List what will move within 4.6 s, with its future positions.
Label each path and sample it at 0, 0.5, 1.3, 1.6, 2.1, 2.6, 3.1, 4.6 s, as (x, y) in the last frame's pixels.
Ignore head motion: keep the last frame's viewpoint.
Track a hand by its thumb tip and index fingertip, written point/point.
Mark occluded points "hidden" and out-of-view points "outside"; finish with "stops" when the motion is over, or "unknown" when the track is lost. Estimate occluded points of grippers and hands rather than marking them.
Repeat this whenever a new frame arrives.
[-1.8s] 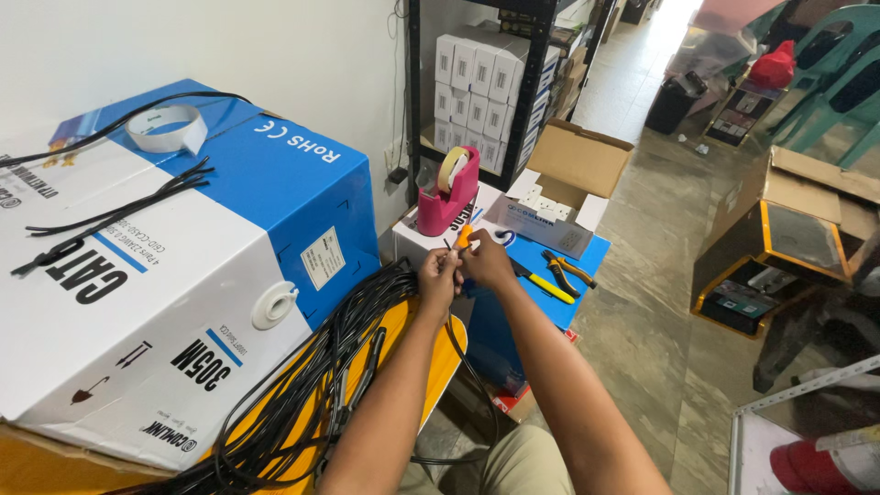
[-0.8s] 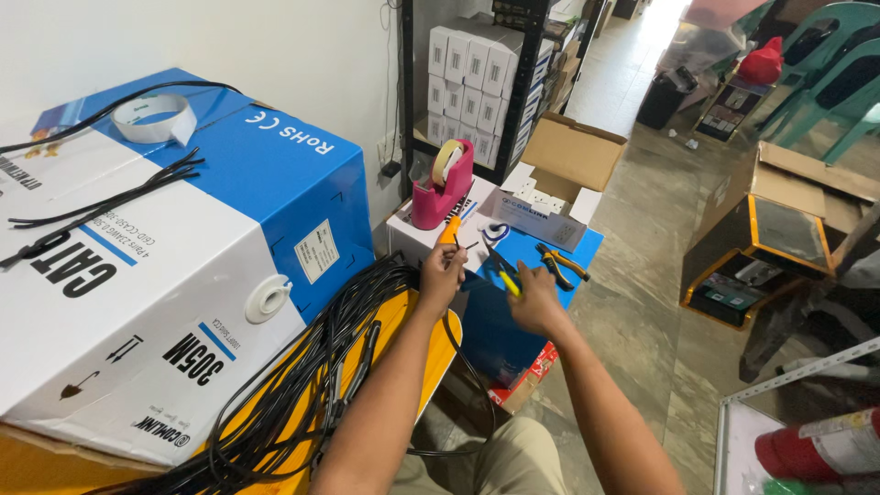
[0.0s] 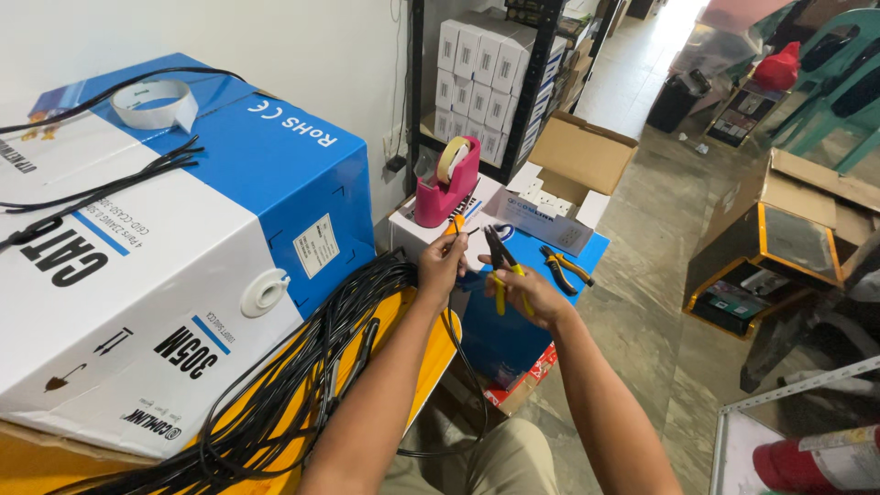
yellow-handled wire stripper: (503, 267) (491, 268) (484, 272) (485, 272) (489, 271) (492, 272) (492, 275) (518, 249)
black cable: (455, 239) (451, 238) (451, 245) (453, 245) (457, 245) (458, 247) (457, 246) (485, 263)
left hand: (465, 237)/(469, 243) (456, 236)/(461, 238) (460, 243)/(463, 245) (464, 242)/(468, 242) (468, 245)/(471, 242) (469, 246)/(472, 245) (467, 244)/(471, 245) (492, 265)/(492, 261)
right hand: (499, 272)/(482, 261) (483, 280)/(473, 260) (474, 286)/(471, 260) (475, 284)/(473, 264) (482, 279)/(476, 270) (485, 279)/(482, 285) (488, 284)/(479, 271) (501, 255)/(501, 240)

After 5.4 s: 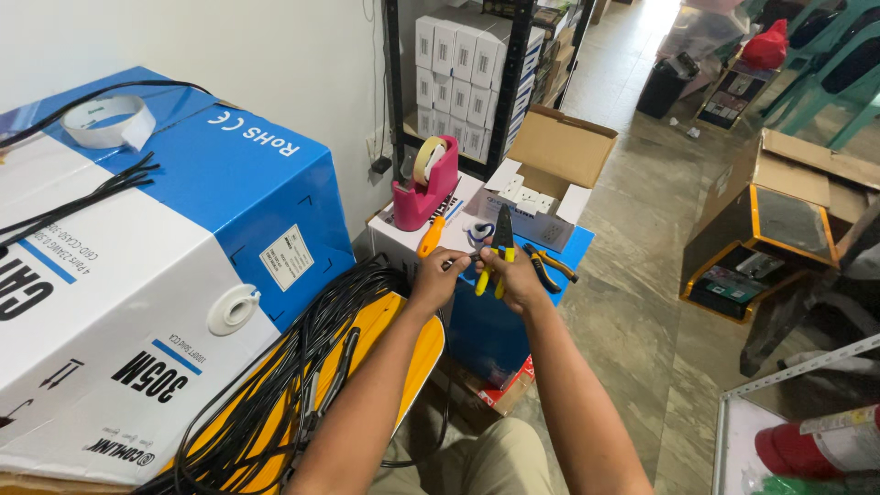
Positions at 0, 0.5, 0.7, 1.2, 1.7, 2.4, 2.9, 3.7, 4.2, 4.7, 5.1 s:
yellow-handled wire stripper: (499, 250) (474, 260) stops
black cable: (459, 263) (430, 233) (430, 232) (436, 232) (437, 230) (439, 231) (440, 231) (438, 233) (438, 234) (440, 232) (450, 235)
left hand: (467, 260)/(466, 257) (436, 229)/(437, 225) (440, 227)/(442, 220) (447, 229)/(448, 224) (447, 228)/(448, 224) (453, 231)/(453, 225) (453, 230)/(454, 227) (451, 234)/(452, 224) (452, 233)/(452, 223) (452, 231)/(450, 225) (462, 232)/(464, 230)
right hand: (484, 250)/(486, 243) (475, 262)/(461, 254) (472, 265)/(459, 257) (470, 271)/(462, 261) (469, 272)/(460, 262) (470, 272)/(462, 262) (471, 272)/(464, 263) (470, 274)/(464, 262) (467, 273)/(465, 262) (463, 264)/(473, 268) (470, 267)/(471, 268)

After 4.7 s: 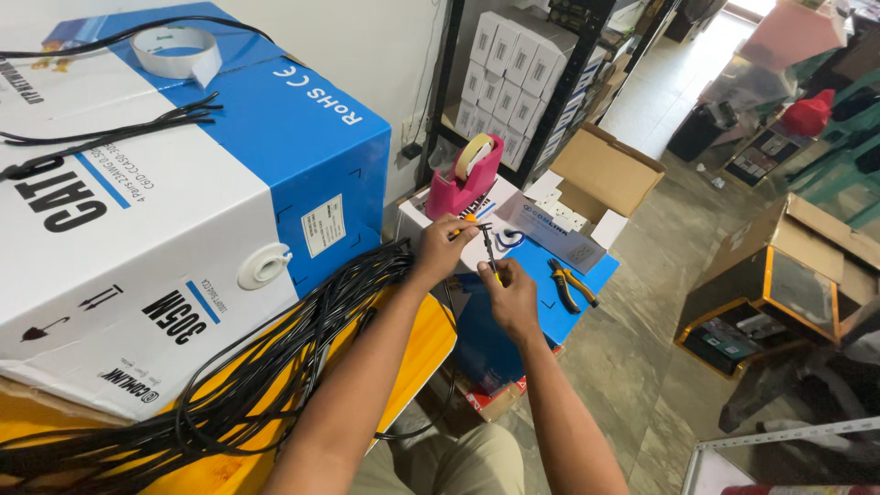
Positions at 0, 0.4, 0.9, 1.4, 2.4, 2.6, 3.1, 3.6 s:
yellow-handled wire stripper: (491, 260) (498, 263) (502, 264) (512, 270) (521, 298) stops
black cable: (465, 230) (473, 234) (476, 236) (466, 230) (504, 255) stops
left hand: (477, 231)/(476, 224) (486, 234)/(487, 232) (489, 237)/(490, 235) (478, 227)/(484, 228) (509, 264)/(514, 265) (508, 262)/(512, 261) (501, 254)/(503, 248) (503, 256)/(504, 258)
right hand: (482, 266)/(489, 272) (488, 270)/(488, 271) (494, 274)/(496, 276) (497, 282)/(524, 270) (522, 244)/(519, 253) (525, 249)/(517, 251) (518, 246)/(512, 241) (517, 245)/(512, 244)

